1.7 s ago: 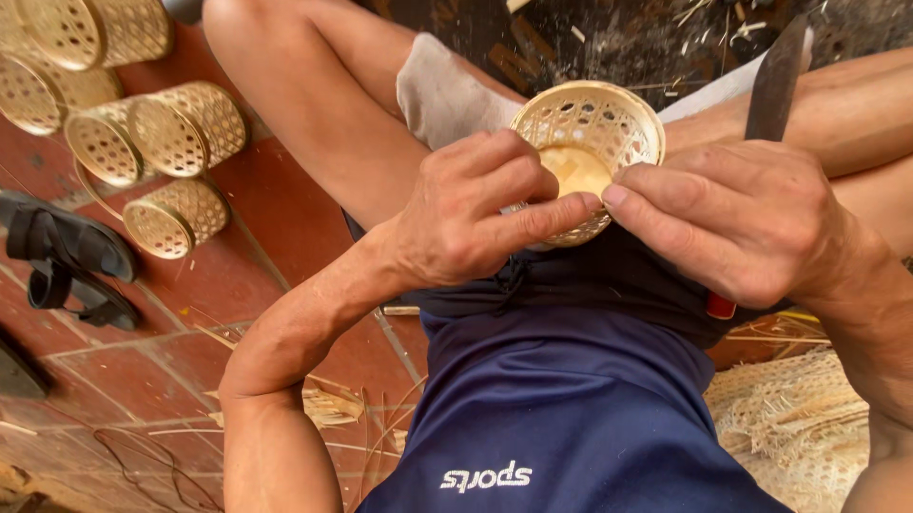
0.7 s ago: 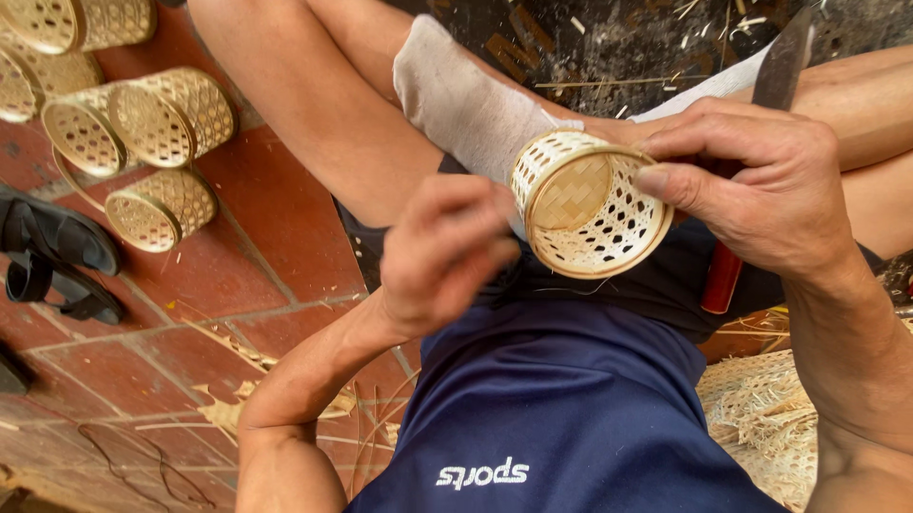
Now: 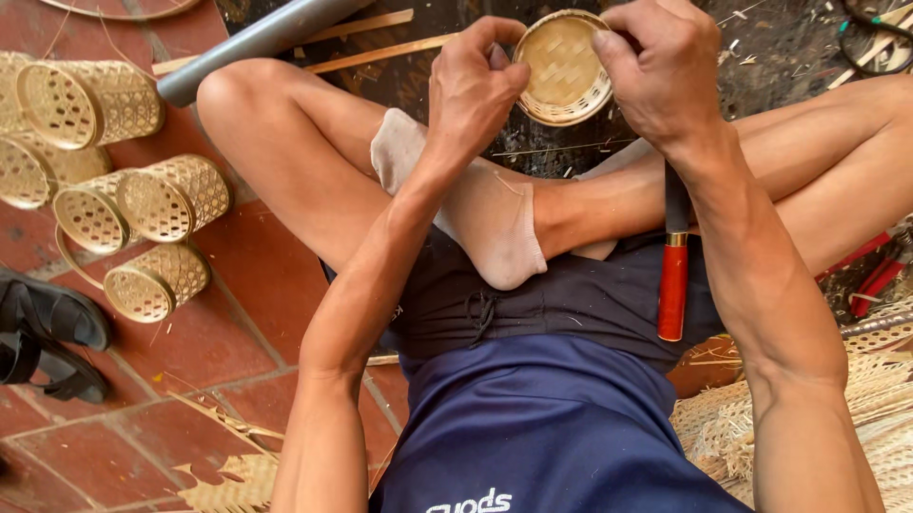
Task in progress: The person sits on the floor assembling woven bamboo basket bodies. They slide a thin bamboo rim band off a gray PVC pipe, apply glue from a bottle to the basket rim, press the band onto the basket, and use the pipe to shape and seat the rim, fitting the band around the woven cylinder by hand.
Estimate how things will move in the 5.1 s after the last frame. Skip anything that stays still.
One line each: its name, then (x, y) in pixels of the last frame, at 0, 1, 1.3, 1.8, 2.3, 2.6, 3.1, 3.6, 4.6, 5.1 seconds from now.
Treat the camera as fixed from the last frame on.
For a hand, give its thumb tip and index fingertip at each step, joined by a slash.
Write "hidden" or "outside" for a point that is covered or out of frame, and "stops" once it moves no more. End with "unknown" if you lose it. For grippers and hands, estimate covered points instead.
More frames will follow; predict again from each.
small woven bamboo basket: (565, 67) (577, 57) (571, 55) (579, 48) (586, 60) (563, 51) stops
thin bamboo rim ring: hidden hidden (570, 60) (574, 55) (584, 57) (591, 63) outside outside stops
bamboo rim ring: (565, 68) hidden hidden outside stops
wide bamboo band loop: hidden hidden hidden hidden hidden hidden hidden outside outside (627, 46)
purple clothespin: hidden hidden hidden hidden hidden hidden hidden hidden (643, 68) (770, 66)
left hand: (520, 64)/(519, 30) (528, 73)/(532, 46) (551, 118)/(562, 98) (558, 107)/(555, 104) (565, 116)/(561, 111) (570, 111)/(567, 105) outside outside (595, 53)/outside (526, 50)/(553, 16)
right hand: (610, 42)/(612, 35) outside (585, 128)/(588, 101) (580, 108)/(588, 97) (594, 120)/(606, 112) (608, 117)/(613, 106) unknown

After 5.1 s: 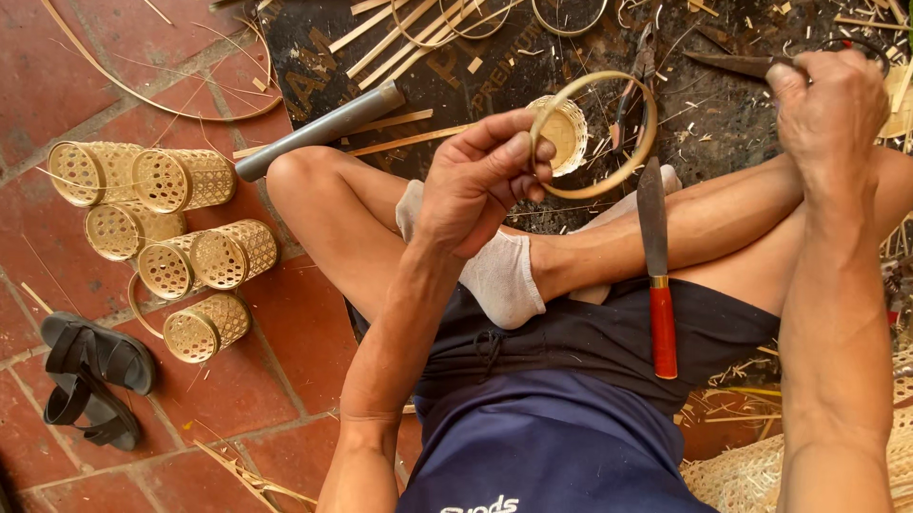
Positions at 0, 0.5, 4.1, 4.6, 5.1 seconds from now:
small woven bamboo basket: (556, 135) (556, 135) hidden hidden (547, 113)
wide bamboo band loop: (593, 135) (571, 158) hidden hidden hidden
purple clothespin: (716, 144) (810, 139) stops
left hand: (517, 140)/(536, 117) (539, 192)/(544, 173) unknown
right hand: (751, 73)/(759, 80) (615, 131)/(590, 115) unknown

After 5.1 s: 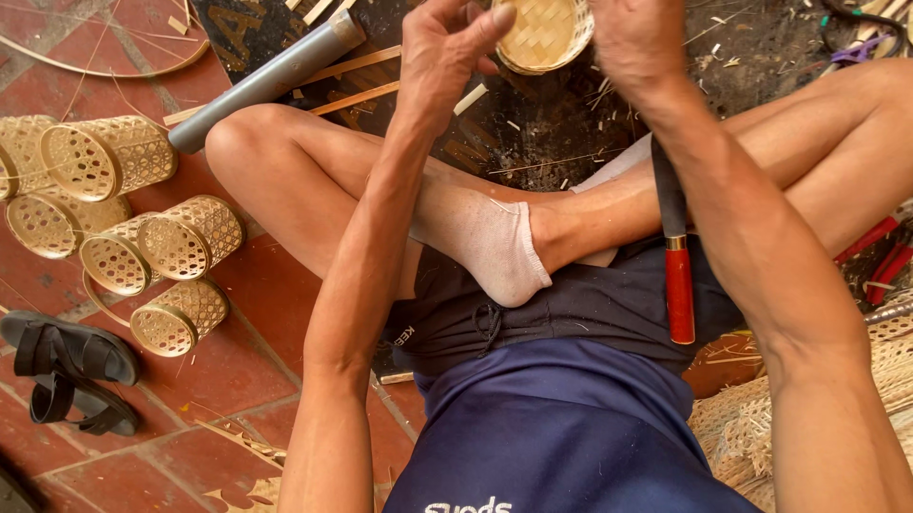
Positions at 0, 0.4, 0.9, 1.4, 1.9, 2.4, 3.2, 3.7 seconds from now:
small woven bamboo basket: (542, 31) (550, 38) (546, 11) stops
thin bamboo rim ring: hidden hidden hidden outside outside outside (564, 10) (551, 6)
bamboo rim ring: hidden hidden hidden hidden (555, 18) outside hidden hidden
left hand: (507, 11)/(503, 12) (509, 50)/(505, 7) (505, 36)/(493, 10) (460, 1)/outside (470, 34)/(477, 8) outside (515, 95)/(536, 76) (520, 88)/(539, 64)
right hand: outside (581, 37)/(586, 36) unknown

